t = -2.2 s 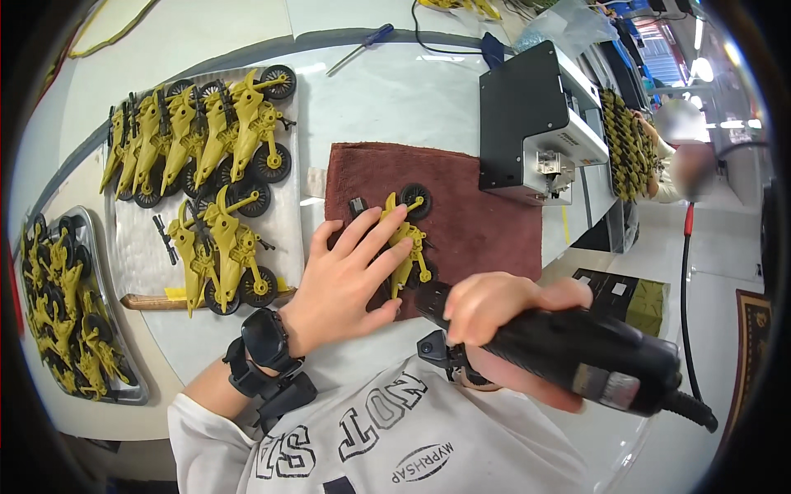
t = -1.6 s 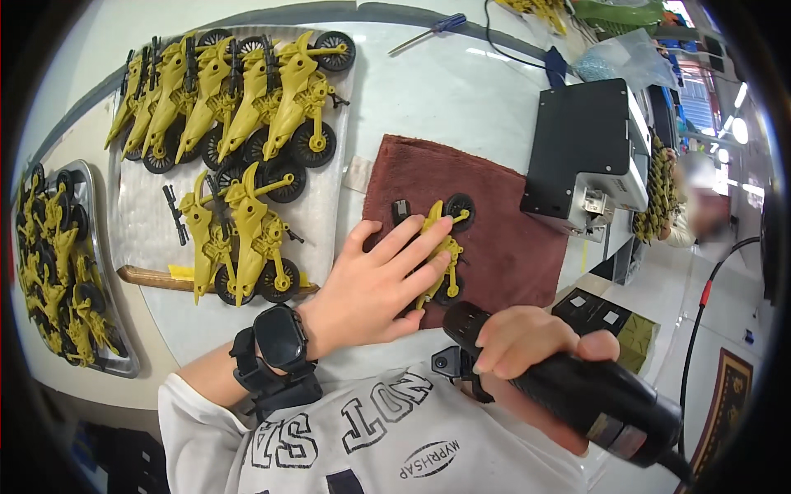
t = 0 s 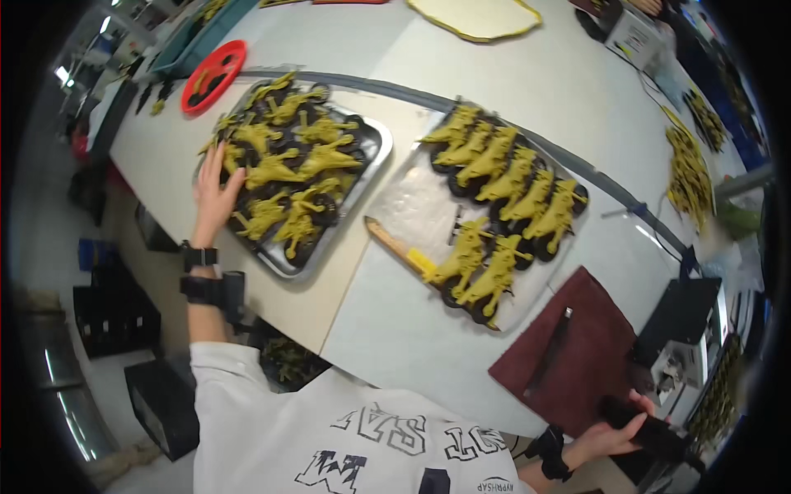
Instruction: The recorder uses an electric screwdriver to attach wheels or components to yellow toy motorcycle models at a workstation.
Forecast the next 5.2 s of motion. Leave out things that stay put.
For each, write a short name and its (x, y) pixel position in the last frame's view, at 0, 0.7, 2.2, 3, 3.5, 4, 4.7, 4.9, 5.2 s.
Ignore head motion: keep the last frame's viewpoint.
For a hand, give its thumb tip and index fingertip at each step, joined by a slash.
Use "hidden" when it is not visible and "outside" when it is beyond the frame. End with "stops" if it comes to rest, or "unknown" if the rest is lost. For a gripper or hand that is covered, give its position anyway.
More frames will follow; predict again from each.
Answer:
black electric screwdriver: (649, 432) (638, 444) (706, 431) (638, 433) (636, 447) (634, 436) (614, 445) (606, 445) (613, 447)
yellow toy motorcycle: (462, 257) (450, 254) (568, 355) stops
left hand: (237, 174)/(222, 145) (422, 278)/(473, 222) (534, 386)/(574, 337) (537, 392)/(556, 374) (538, 386)/(547, 373) (539, 385)/(549, 373) (534, 383)/(579, 344) stops
right hand: (641, 415)/(664, 406) (638, 443)/(658, 419) unknown

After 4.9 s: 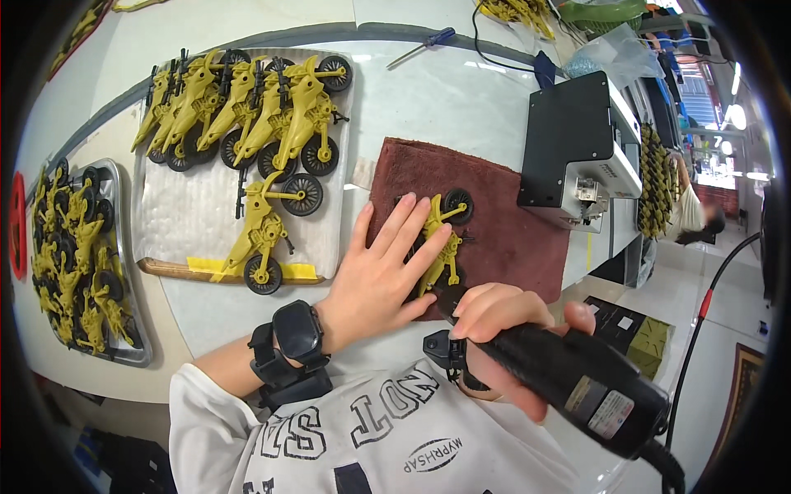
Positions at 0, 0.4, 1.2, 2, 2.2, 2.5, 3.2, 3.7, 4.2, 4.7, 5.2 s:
black electric screwdriver: (562, 370) (574, 376) (656, 305) (614, 268) (608, 269) (609, 267) (605, 253) (694, 247) (648, 312) (617, 258) (618, 288)
left hand: (428, 296)/(449, 227) (422, 296)/(451, 228) (424, 296)/(440, 230) (423, 299)/(435, 261) (419, 319)/(437, 265) (413, 318)/(440, 260) (413, 314)/(439, 265) (411, 314)/(434, 261) stops
right hand: (505, 417)/(583, 299) (490, 402)/(546, 290) (674, 349)/(683, 245) (596, 353)/(610, 177) (602, 363)/(620, 185) (610, 351)/(620, 183) (564, 314)/(577, 183) (715, 258)/(704, 213) (637, 363)/(662, 239) (591, 298)/(588, 188) (587, 322)/(624, 205)

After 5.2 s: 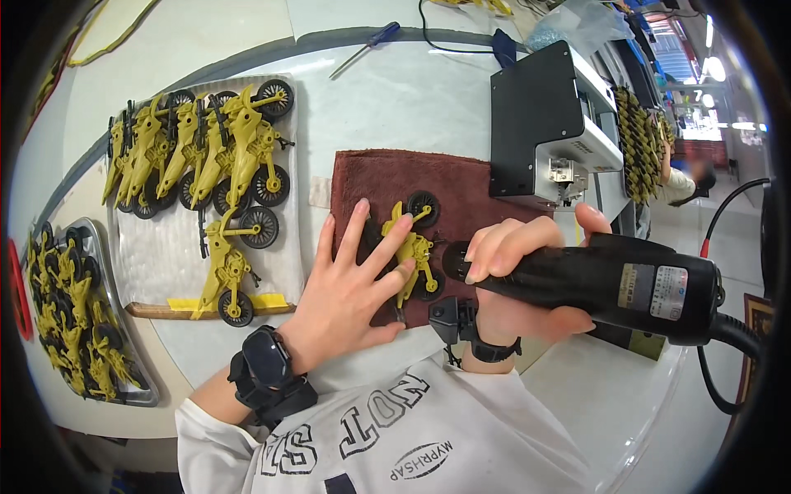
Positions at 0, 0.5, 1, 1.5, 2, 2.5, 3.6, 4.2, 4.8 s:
black electric screwdriver: (591, 284) (586, 272) (676, 214) (593, 353) (577, 339) (583, 321) (666, 216) (592, 187) (641, 287)
left hand: (393, 324)/(404, 267) (394, 323)/(407, 271) (389, 323)/(405, 269) (391, 322)/(406, 265) (391, 323)/(407, 266) (387, 323)/(405, 268) (391, 323)/(404, 267) (395, 324)/(409, 266) (412, 303)/(420, 259)
right hand: (557, 326)/(591, 188) (554, 338)/(556, 206) (705, 231)/(687, 177) (577, 419)/(625, 282) (536, 364)/(585, 274) (539, 374)/(561, 247) (689, 214)/(670, 173) (600, 220)/(565, 123) (668, 345)/(679, 216)

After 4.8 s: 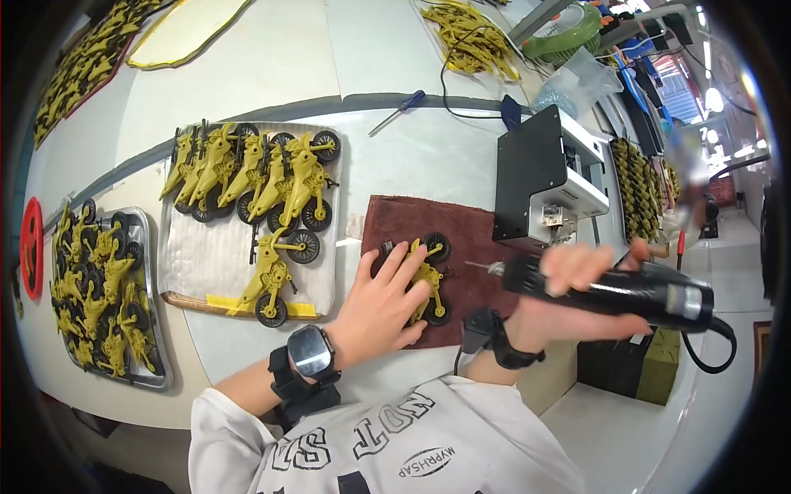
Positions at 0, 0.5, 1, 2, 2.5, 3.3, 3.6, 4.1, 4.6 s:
black electric screwdriver: (608, 290) (589, 283) (580, 311) (575, 314) (579, 325) (566, 330) (565, 330) (562, 334) (564, 343)
yellow toy motorcycle: (424, 280) (102, 308) hidden hidden hidden hidden hidden hidden hidden
yellow toy motorcycle: (272, 273) (272, 273) (269, 275) (266, 278) (413, 270) (418, 270) (421, 270) stops
left hand: (418, 323)/(427, 285) (117, 322)/(91, 278) (237, 310)/(249, 253) (249, 300)/(258, 249) (414, 294)/(415, 251) (422, 307)/(418, 251) (402, 319)/(417, 251) (407, 319)/(418, 251) (441, 389)/(443, 381)
right hand: (642, 339)/(635, 227) (621, 306)/(614, 245) (642, 327)/(628, 264) (630, 323)/(618, 282) (626, 340)/(614, 293) (619, 349)/(603, 297) (618, 350)/(602, 299) (617, 351)/(601, 305) (629, 347)/(607, 331)

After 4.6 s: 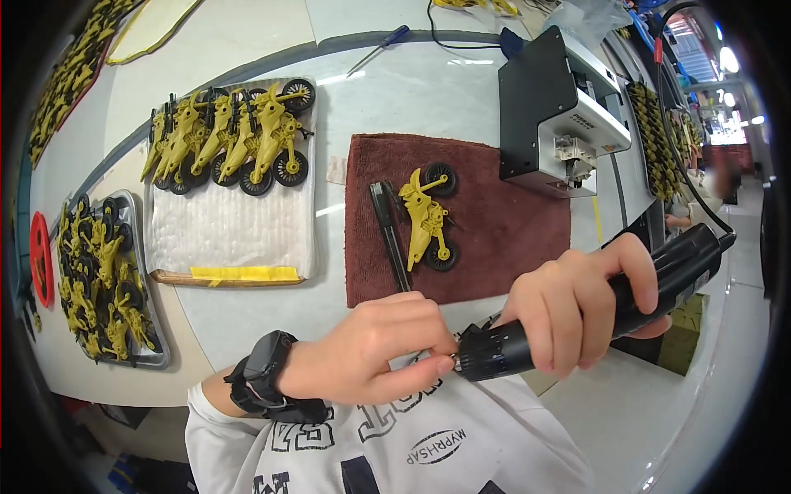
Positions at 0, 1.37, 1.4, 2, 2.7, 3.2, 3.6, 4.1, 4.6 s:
black electric screwdriver: (593, 311) (564, 377) (564, 376) (580, 381) (600, 357) (607, 357) (610, 346) (608, 338) (616, 329)
left hand: (440, 362)/(443, 352) (384, 280)/(392, 283) (383, 280)/(392, 283) (382, 283)/(389, 279) (400, 488)/(371, 488) outside (429, 459)/(371, 463) outside (405, 363)/(404, 296)
right hand: (671, 323)/(650, 300) (596, 467)/(649, 381) (594, 468)/(648, 381) (607, 466)/(660, 381) (621, 442)/(664, 338) (644, 406)/(669, 309) (644, 430)/(681, 328) (644, 419)/(678, 314) (662, 400)/(691, 290)

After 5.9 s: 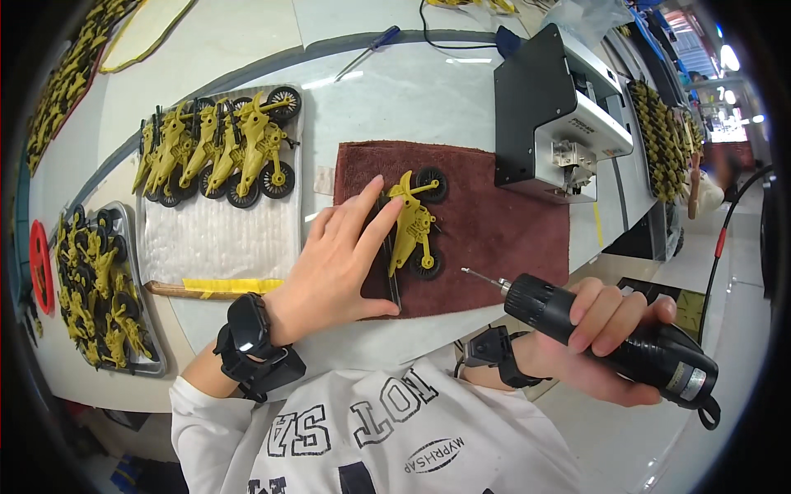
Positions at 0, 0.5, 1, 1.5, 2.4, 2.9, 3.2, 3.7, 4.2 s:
black electric screwdriver: (608, 340) (589, 337) (549, 353) (497, 365) (537, 334) (536, 335) (539, 337) (540, 329) (516, 360)
left hand: (391, 304)/(402, 197) (397, 286)/(418, 195) (402, 288)/(413, 201) (397, 286)/(413, 203) (372, 233)/(401, 200) (399, 289)/(420, 198) (397, 288)/(420, 196) (396, 298)/(413, 196) (394, 290)/(408, 193)
right hand: (645, 412)/(666, 307) (632, 420)/(653, 287) (554, 438)/(574, 288) (465, 438)/(478, 290) (528, 425)/(547, 268) (527, 426)/(545, 268) (535, 429)/(553, 267) (536, 418)/(549, 260) (469, 431)/(579, 231)

